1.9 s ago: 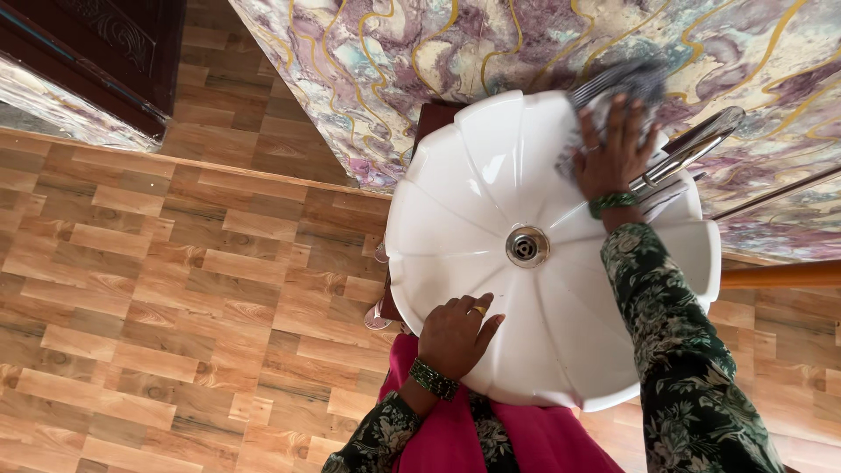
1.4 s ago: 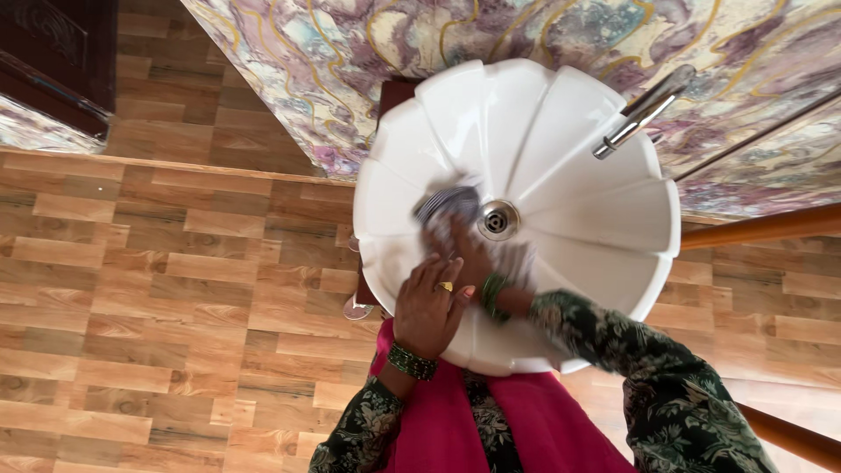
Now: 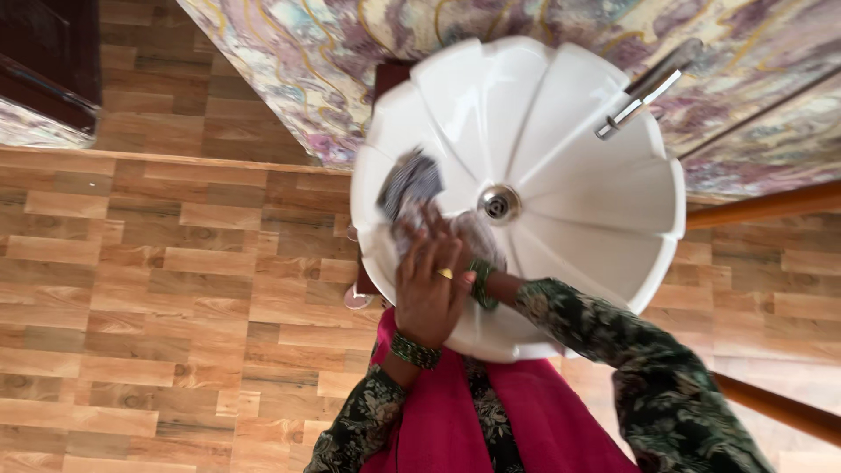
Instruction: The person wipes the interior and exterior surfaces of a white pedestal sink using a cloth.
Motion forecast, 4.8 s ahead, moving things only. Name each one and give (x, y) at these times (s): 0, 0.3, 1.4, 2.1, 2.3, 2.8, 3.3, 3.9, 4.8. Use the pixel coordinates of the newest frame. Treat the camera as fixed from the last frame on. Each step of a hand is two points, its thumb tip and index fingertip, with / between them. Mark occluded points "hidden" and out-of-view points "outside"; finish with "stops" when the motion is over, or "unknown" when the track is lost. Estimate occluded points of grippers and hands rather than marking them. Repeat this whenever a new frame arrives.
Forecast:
grey and white striped cloth: (423, 213) (496, 297) (502, 308) (601, 312) (645, 226) (517, 327) (543, 300) (783, 256) (589, 281)
left hand: (469, 273)/(453, 239) (464, 272)/(450, 241) (472, 266)/(459, 241) (478, 273)/(462, 252) (479, 273)/(463, 254) (527, 323)/(513, 284) (542, 333)/(522, 283) (538, 329)/(518, 281) (520, 317)/(511, 289)
right hand: (417, 278)/(410, 228) (483, 356)/(463, 303) (478, 368)/(470, 304) (587, 337)/(619, 294) (641, 256)/(650, 239) (495, 382)/(494, 350) (542, 316)/(542, 303) outside (581, 295)/(576, 292)

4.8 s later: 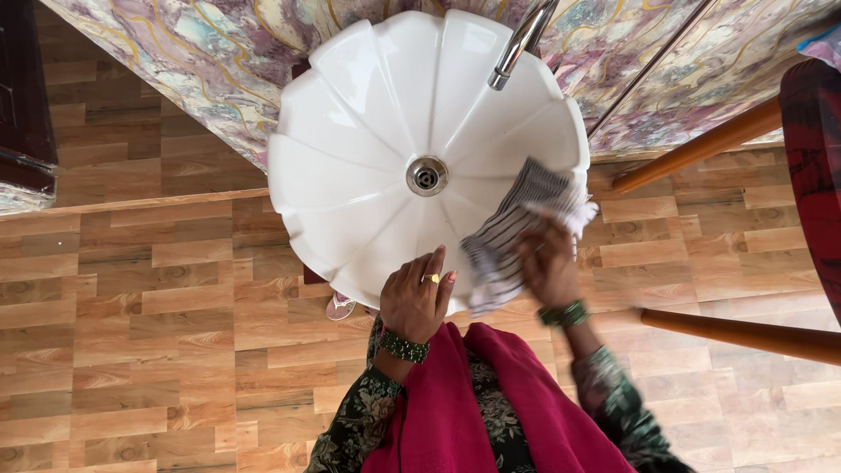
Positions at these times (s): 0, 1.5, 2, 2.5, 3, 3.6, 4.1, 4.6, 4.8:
grey and white striped cloth: (523, 230) (523, 222) (518, 257) (507, 249) (526, 216) (491, 266) (520, 240) (475, 289) (479, 290)
left hand: (452, 272)/(441, 247) (461, 277)/(434, 244) (461, 280)/(436, 247) (462, 278)/(438, 250) (461, 275)/(436, 252) (448, 272)/(436, 249) (448, 276)/(440, 242) (389, 286)/(413, 247) (377, 301)/(405, 254)
right hand: (517, 244)/(514, 244) (523, 216)/(525, 213) (465, 299)/(465, 285) (517, 235)/(522, 221) (544, 192)/(561, 153) (465, 295)/(469, 277) (537, 234)/(531, 227) (410, 326)/(418, 283) (452, 333)/(452, 287)

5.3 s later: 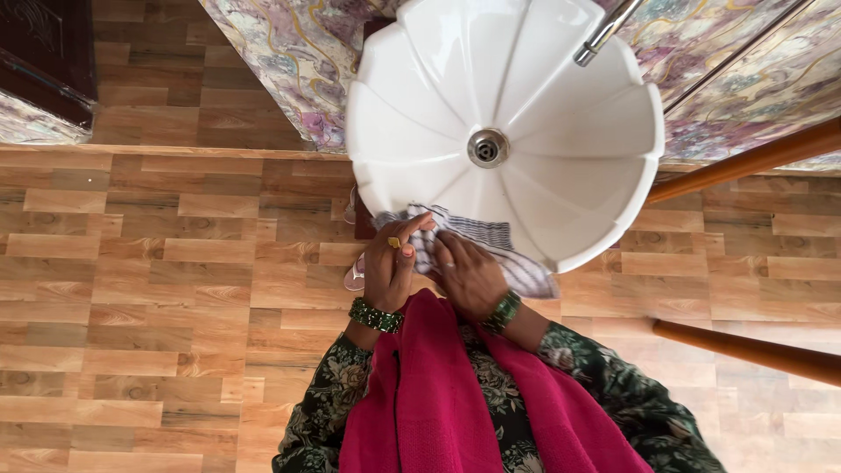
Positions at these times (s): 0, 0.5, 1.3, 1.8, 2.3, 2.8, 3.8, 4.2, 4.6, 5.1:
grey and white striped cloth: (467, 247) (424, 217) (419, 211) (419, 207) (373, 136) (391, 154) (382, 160) (392, 189) (403, 158) (398, 128)
left hand: (408, 246)/(426, 212) (402, 222)/(408, 195) (370, 183)/(395, 153) (354, 201)/(344, 174) (362, 122)/(328, 75) (382, 122)/(383, 99) (373, 183)/(376, 156) (394, 206)/(394, 173) (394, 135)/(388, 102) (412, 102)/(429, 58)
right hand: (430, 273)/(440, 240) (412, 250)/(412, 224) (374, 216)/(369, 168) (383, 237)/(399, 189) (369, 193)/(393, 145) (383, 187)/(391, 148) (386, 236)/(385, 208) (391, 276)/(410, 221) (359, 220)/(397, 162) (353, 145)/(400, 109)

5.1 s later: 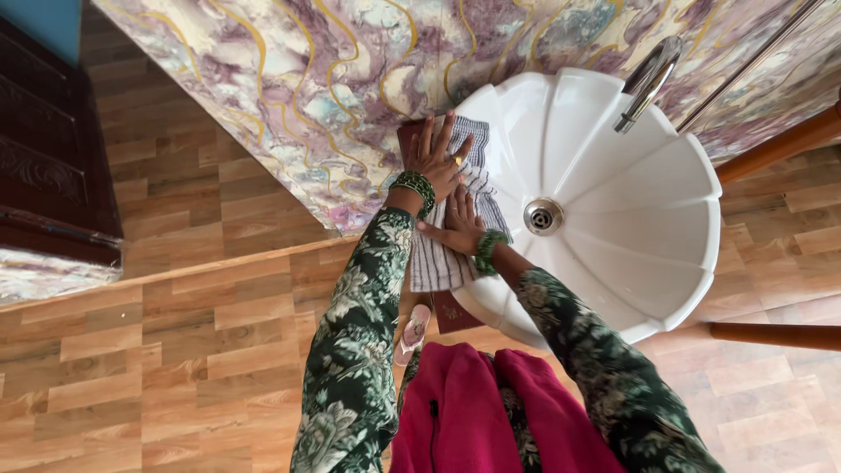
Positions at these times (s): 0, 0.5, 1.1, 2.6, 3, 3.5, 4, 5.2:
grey and white striped cloth: (453, 204) (457, 210) (505, 284) (582, 297) (600, 297) (650, 239) (643, 277) (629, 178)
left hand: (461, 178)/(472, 137) (437, 188)/(433, 152) (484, 288)/(474, 258) (607, 382)/(601, 306) (640, 382)/(624, 310) (699, 285)/(663, 229) (684, 353)/(674, 287) (683, 199)/(644, 161)
right hand: (418, 230)/(447, 184) (427, 255)/(449, 201) (516, 336)/(494, 301) (629, 319)/(621, 306) (649, 311)/(644, 302) (686, 211)/(687, 204) (682, 290)/(688, 258) (661, 163)/(649, 132)

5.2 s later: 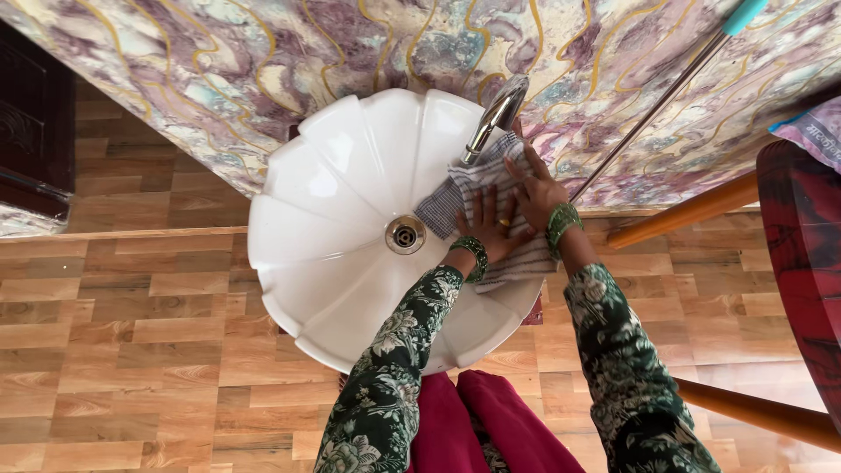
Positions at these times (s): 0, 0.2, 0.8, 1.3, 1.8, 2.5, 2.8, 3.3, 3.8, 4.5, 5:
grey and white striped cloth: (489, 204) (493, 225) (485, 288) (492, 219) (470, 291) (413, 305) (405, 309) (360, 323) (328, 285) (353, 198) (414, 293)
left hand: (534, 233)/(511, 189) (537, 264)/(516, 220) (515, 365)/(515, 316) (535, 250)/(517, 207) (464, 377)/(465, 337) (371, 331)/(391, 310) (378, 363)/(368, 321) (349, 362)/(344, 333) (292, 286)/(296, 263) (331, 201)/(336, 167) (386, 306)/(394, 293)
right hand: (519, 193)/(510, 159) (528, 222)/(516, 195) (505, 300)/(505, 271) (520, 206)/(542, 162) (462, 322)/(463, 303) (411, 378)/(401, 289) (408, 369)/(397, 300) (354, 369)/(358, 319) (286, 309)/(312, 261) (336, 201)/(347, 173) (397, 321)/(406, 295)

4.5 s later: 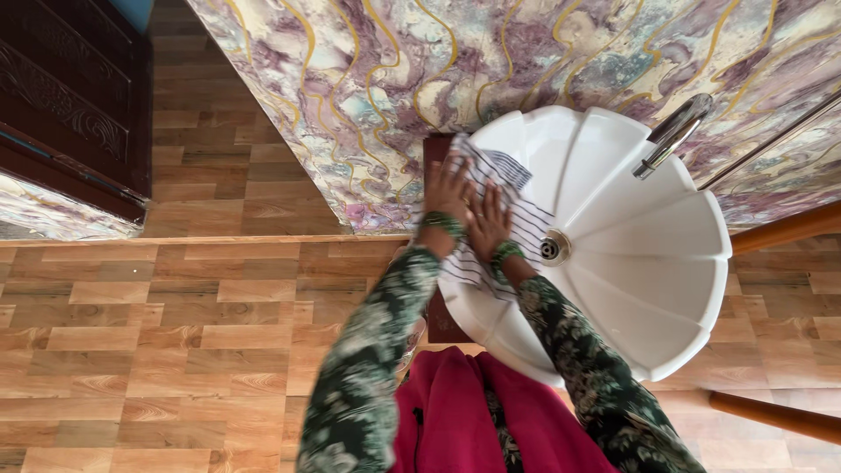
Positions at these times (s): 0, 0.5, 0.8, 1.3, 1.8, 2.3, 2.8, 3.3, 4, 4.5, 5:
grey and white striped cloth: (486, 210) (550, 303) (524, 345) (565, 286) (557, 240) (560, 216) (517, 310) (623, 321) (565, 219) (579, 324) (591, 363)
left hand: (470, 212)/(472, 180) (526, 314)/(523, 303) (519, 348)/(525, 340) (548, 247)/(553, 211) (484, 242)/(479, 207) (500, 241)/(484, 190) (489, 229)/(488, 190) (518, 264)/(518, 218) (513, 259)/(513, 221) (506, 252)/(511, 219) (507, 256)/(515, 229)
right hand: (468, 213)/(475, 186) (536, 330)/(535, 305) (533, 351)/(542, 348) (613, 259)/(616, 238) (508, 262)/(506, 230) (507, 221)/(520, 187) (473, 339)/(469, 292) (599, 355)/(587, 330) (528, 241)/(532, 208) (545, 337)/(554, 323) (590, 379)/(597, 357)

